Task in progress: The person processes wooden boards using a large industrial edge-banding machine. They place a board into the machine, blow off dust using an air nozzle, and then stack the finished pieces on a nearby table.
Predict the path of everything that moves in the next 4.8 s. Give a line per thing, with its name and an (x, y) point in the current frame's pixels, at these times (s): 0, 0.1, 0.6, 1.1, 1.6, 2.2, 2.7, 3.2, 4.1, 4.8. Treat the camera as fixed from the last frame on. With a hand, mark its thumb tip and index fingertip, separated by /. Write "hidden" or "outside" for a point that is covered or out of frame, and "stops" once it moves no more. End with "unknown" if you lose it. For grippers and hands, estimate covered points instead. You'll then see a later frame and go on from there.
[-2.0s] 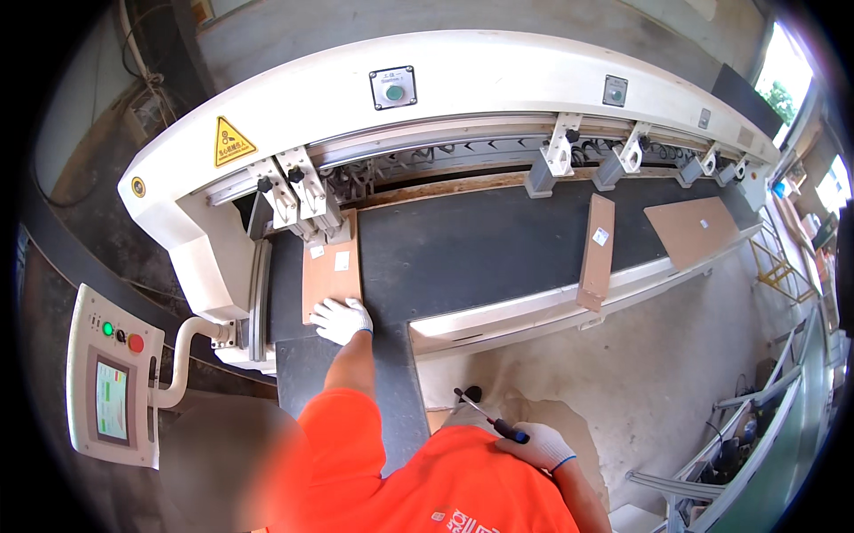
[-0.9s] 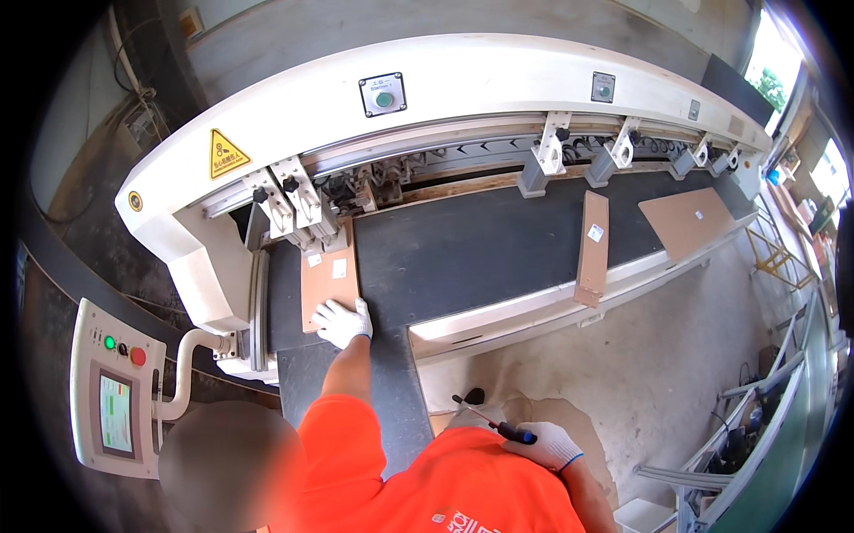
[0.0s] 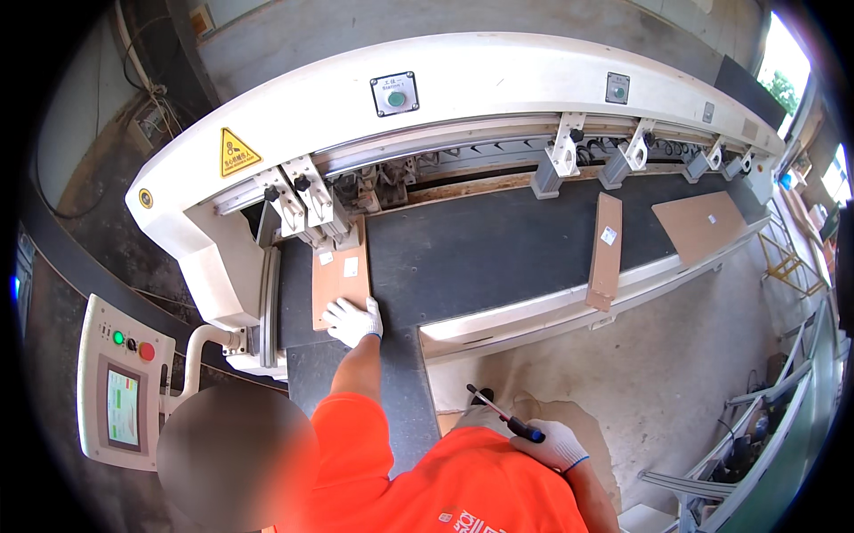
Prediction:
blue-handled screwdriver: (510, 420) (507, 420) (496, 408) (507, 409) (498, 403) (505, 424) hidden hidden (338, 440) hidden
narrow wooden board: (355, 269) (355, 269) (355, 269) hidden hidden (353, 283) (371, 299) (379, 309) (461, 313) (585, 276)
narrow wooden board: (326, 274) (326, 274) (326, 274) hidden hidden (323, 277) (338, 295) (345, 309) (425, 314) hidden
left hand: (368, 300)/(339, 302) (366, 301)/(337, 304) (386, 296)/(364, 295) (413, 279)/(384, 269) (407, 276)/(373, 263) (364, 291)/(322, 272) (381, 325)/(335, 300) (396, 338)/(344, 312) (439, 347)/(408, 329) (567, 294)/(564, 282)
right hand: (513, 440)/(529, 441) (510, 441)/(527, 441) (507, 434)/(513, 431) (509, 434)/(513, 432) (504, 427)/(509, 424) (536, 452)/(541, 452) (582, 532)/outside (567, 514)/(572, 523) (463, 336)/(465, 341) (579, 307)/(584, 309)

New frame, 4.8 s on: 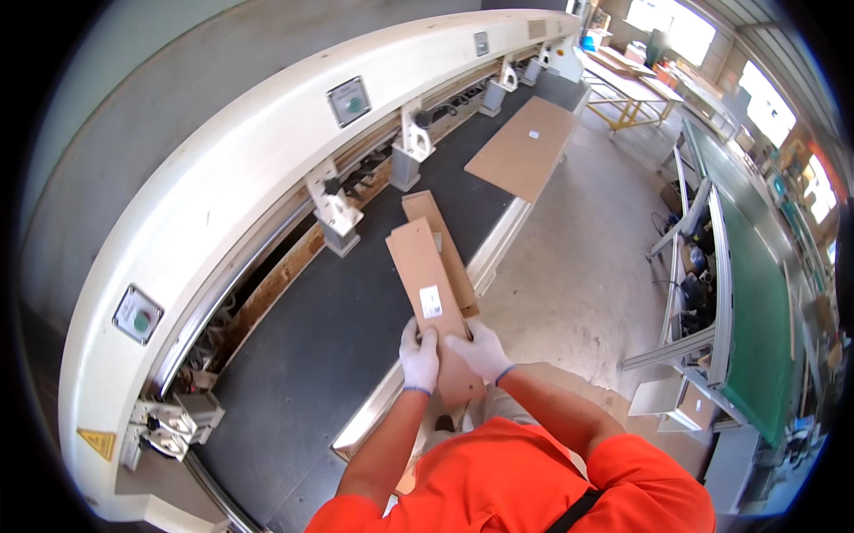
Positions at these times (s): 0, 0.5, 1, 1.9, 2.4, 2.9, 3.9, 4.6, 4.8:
narrow wooden board: (432, 306) (457, 255) (570, 215) (657, 140) (655, 96) (634, 77) (615, 73) stops
narrow wooden board: (444, 253) (446, 255) hidden hidden hidden hidden hidden (621, 84) (621, 81)
left hand: (428, 329)/(419, 316) (445, 285)/(448, 281) (517, 208)/(525, 209) (641, 156)/(645, 158) (638, 106)/(641, 110) (617, 82)/(622, 87) (580, 81)/(582, 83) (565, 78)/(567, 77) (564, 79)/(566, 80)
right hand: (447, 337)/(454, 326) (465, 284)/(456, 285) (591, 248)/(576, 249) (677, 204)/(664, 199) (665, 131)/(656, 134) (637, 97)/(631, 100) (615, 85)/(610, 88) (611, 90)/(623, 91) (612, 86)/(623, 89)

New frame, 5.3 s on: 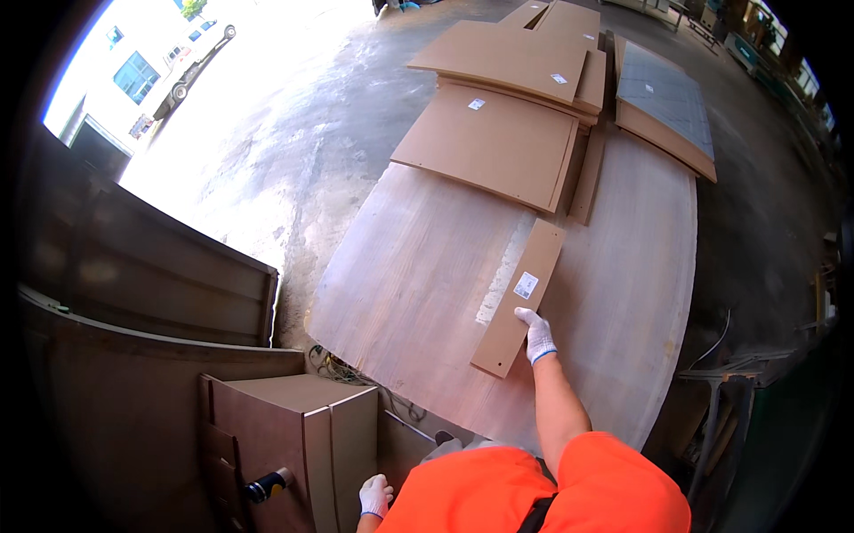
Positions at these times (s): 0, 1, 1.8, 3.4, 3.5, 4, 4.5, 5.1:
wide wooden panel: outside outside outside outside outside outside outside (711, 407)
left hand: (383, 477)/(382, 481) (444, 510)/(452, 511) outside outside outside outside outside (658, 440)/(662, 427)
right hand: (517, 311)/(517, 306) (516, 456)/(517, 452) outside outside outside outside (729, 511)/(718, 513) (770, 410)/(762, 412)

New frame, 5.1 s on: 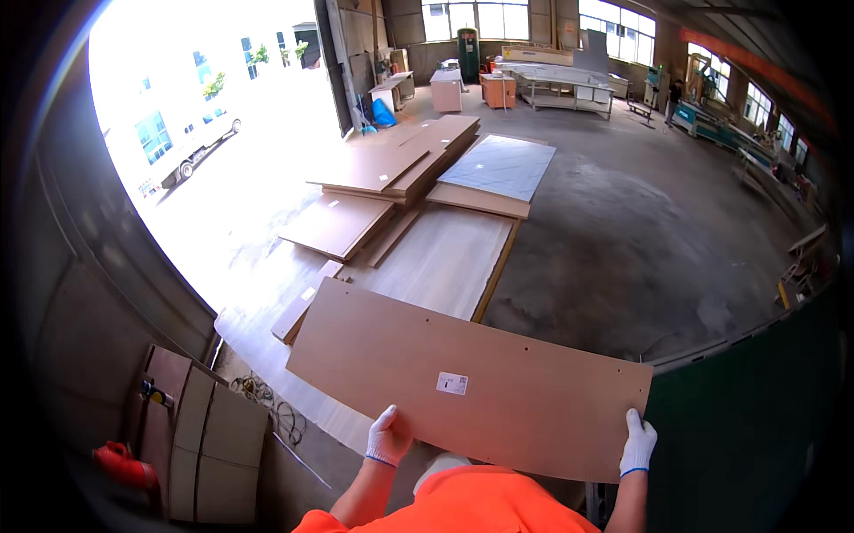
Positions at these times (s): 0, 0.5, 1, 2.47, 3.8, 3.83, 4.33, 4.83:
wide wooden panel: (460, 382) (458, 234) (460, 122) (449, 95) (439, 113) (439, 113) hidden hidden
left hand: (394, 407)/(403, 399) (409, 306)/(414, 301) (417, 187)/(422, 187) (479, 322)/(481, 329) (525, 348)/(528, 355) (524, 348)/(527, 355) (515, 402)/(516, 406) (544, 524)/(548, 520)
right hand: (634, 409)/(626, 417) (588, 275)/(588, 281) (547, 193)/(532, 191) (438, 134)/(433, 138) (467, 261)/(457, 261) (470, 268)/(460, 268) (461, 339)/(443, 333) (408, 452)/(387, 453)

